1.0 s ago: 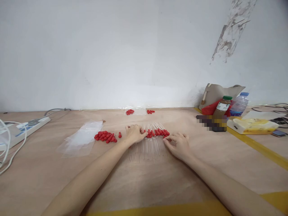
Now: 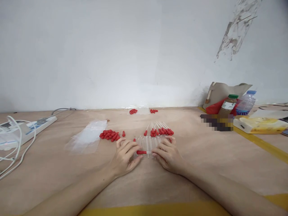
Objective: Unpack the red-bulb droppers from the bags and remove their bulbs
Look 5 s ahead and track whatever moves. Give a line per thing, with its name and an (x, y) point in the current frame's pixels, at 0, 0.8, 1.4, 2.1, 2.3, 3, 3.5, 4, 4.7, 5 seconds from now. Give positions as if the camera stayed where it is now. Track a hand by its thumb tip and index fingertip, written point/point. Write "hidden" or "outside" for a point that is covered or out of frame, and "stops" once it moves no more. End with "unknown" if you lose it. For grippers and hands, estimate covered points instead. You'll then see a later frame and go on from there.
red rubber bulb: (141, 152) (136, 155) (116, 135) hidden hidden hidden hidden hidden hidden hidden
clear glass dropper tube: (151, 153) (157, 149) (164, 142) hidden hidden hidden hidden hidden hidden hidden
red rubber bulb: (145, 133) (145, 133) (145, 133) (145, 133) (145, 133) (138, 140) (132, 147) (135, 153) (124, 138) (115, 136)
clear glass dropper tube: (148, 127) (148, 127) (148, 127) (148, 127) (148, 127) (149, 125) (144, 143) (145, 152) (156, 139) (154, 146)
left hand: (141, 155)/(142, 150) (133, 155)/(138, 154) (119, 136)/(118, 132) (124, 134)/(123, 135) (125, 136)/(123, 134) (145, 131)/(142, 134) (133, 148)/(133, 148) (136, 155)/(138, 152) (123, 142)/(127, 136) (120, 135)/(118, 132)
right hand: (154, 153)/(153, 153) (162, 149)/(160, 151) (166, 141)/(164, 141) (160, 149)/(162, 143) (162, 146)/(163, 142) (170, 138)/(168, 139) (163, 144)/(162, 135) (151, 151)/(149, 152) (160, 140)/(157, 140) (153, 147)/(153, 145)

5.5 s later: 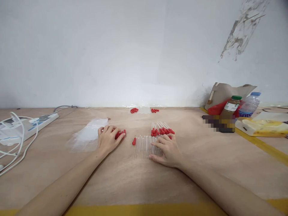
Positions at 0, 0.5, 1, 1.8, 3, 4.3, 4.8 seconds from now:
red rubber bulb: hidden hidden hidden (138, 142) (139, 160) (121, 125) hidden
clear glass dropper tube: hidden hidden hidden (149, 136) (148, 159) (149, 146) hidden
left hand: (124, 133)/(121, 133) (128, 141)/(128, 139) (143, 136)/(143, 136) (134, 144)/(134, 144) (135, 160)/(137, 163) (122, 125)/(122, 124) (130, 125)/(127, 127)
right hand: (151, 157)/(151, 145) (168, 135)/(171, 139) (165, 144)/(173, 144) (161, 143)/(161, 131) (154, 157)/(153, 159) (147, 149)/(148, 144) (149, 149)/(150, 142)

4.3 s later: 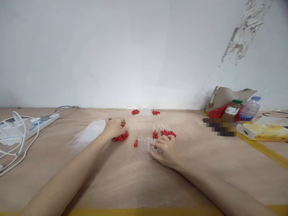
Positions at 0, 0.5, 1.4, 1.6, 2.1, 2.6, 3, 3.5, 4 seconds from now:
red rubber bulb: hidden hidden (141, 141) (138, 150) (139, 157) (130, 152) (118, 134) hidden hidden
clear glass dropper tube: hidden hidden (152, 140) (150, 149) (148, 157) (166, 144) (161, 136) (148, 147) hidden
left hand: (124, 126)/(124, 126) (132, 126)/(129, 129) (140, 141)/(138, 141) (135, 152)/(134, 151) (142, 159)/(141, 158) (132, 153)/(134, 154) (121, 135)/(123, 129) (123, 126)/(123, 127) (128, 121)/(123, 126)
right hand: (149, 151)/(150, 146) (151, 151)/(152, 144) (166, 142)/(164, 133) (156, 155)/(153, 146) (154, 157)/(152, 158) (166, 144)/(164, 147) (163, 138)/(161, 137) (145, 147)/(146, 147) (147, 142)/(149, 141)

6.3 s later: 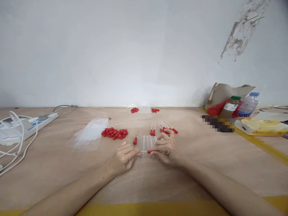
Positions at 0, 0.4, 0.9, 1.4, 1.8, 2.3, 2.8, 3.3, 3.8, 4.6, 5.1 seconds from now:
red rubber bulb: (150, 152) (171, 122) (172, 137) hidden hidden hidden hidden hidden hidden hidden hidden
clear glass dropper tube: (143, 152) (136, 138) (137, 145) hidden hidden hidden hidden hidden hidden hidden hidden
red rubber bulb: (151, 133) (151, 133) (151, 133) (151, 133) (153, 133) (140, 130) (139, 154) (140, 159) (139, 160) (115, 141) (115, 141)
clear glass dropper tube: (152, 126) (152, 126) (152, 126) (152, 126) (153, 124) (149, 124) (148, 154) (149, 158) (149, 159) (149, 146) hidden
left hand: (137, 153)/(141, 152) (132, 140)/(137, 137) (139, 147)/(141, 142) (138, 143)/(139, 141) (152, 130)/(149, 133) (140, 131)/(139, 132) (138, 156)/(140, 153) (139, 159)/(139, 160) (134, 158)/(136, 159) (112, 143)/(111, 145) (124, 148)/(123, 145)
right hand: (152, 153)/(151, 154) (172, 125)/(169, 124) (171, 139)/(173, 138) (173, 135)/(174, 137) (174, 136)/(175, 136) (175, 133)/(174, 132) (154, 155)/(150, 151) (155, 158)/(155, 159) (161, 157)/(159, 160) (150, 139)/(152, 143) (143, 151)/(148, 146)

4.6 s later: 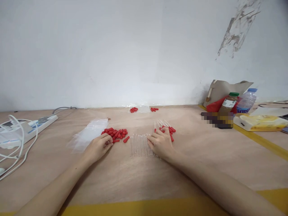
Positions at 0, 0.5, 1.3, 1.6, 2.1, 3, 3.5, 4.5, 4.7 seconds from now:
red rubber bulb: (155, 130) (155, 130) (156, 125) (156, 123) (154, 150) (175, 130) (174, 134) (174, 137) hidden
clear glass dropper tube: (155, 124) (155, 124) (151, 119) (149, 117) (147, 150) (131, 137) (131, 144) hidden hidden
left hand: (112, 143)/(111, 145) (123, 148)/(122, 144) (147, 152)/(147, 137) (136, 141)/(137, 129) (142, 152)/(146, 148) (126, 143)/(132, 137) (130, 142)/(132, 143) (131, 152)/(135, 144) (131, 150)/(135, 145)
right hand: (149, 138)/(151, 142) (143, 150)/(147, 145) (155, 131)/(157, 130) (156, 124)/(157, 127) (154, 150)/(154, 150) (173, 133)/(170, 131) (175, 136)/(176, 136) (174, 131)/(174, 132) (168, 128)/(168, 127)

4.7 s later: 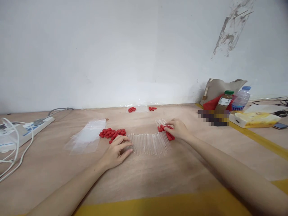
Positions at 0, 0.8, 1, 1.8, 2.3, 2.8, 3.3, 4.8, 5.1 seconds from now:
red rubber bulb: (167, 127) (150, 143) (148, 147) (148, 153) (167, 128) (172, 135) (172, 136) hidden hidden
clear glass dropper tube: (162, 122) (142, 143) (141, 148) (142, 153) (125, 133) (128, 144) hidden hidden hidden
left hand: (130, 150)/(134, 145) (135, 147)/(141, 140) (139, 150)/(142, 147) (138, 152)/(141, 152) (122, 140)/(127, 133) (127, 141)/(129, 145) (133, 154)/(133, 145) (136, 155)/(139, 144) (139, 153)/(142, 151)
right hand: (166, 127)/(166, 126) (156, 143)/(152, 141) (152, 149)/(149, 146) (153, 152)/(150, 154) (169, 133)/(164, 131) (171, 133)/(173, 132) (173, 130)/(174, 132) (155, 150)/(156, 152) (149, 152)/(148, 150)

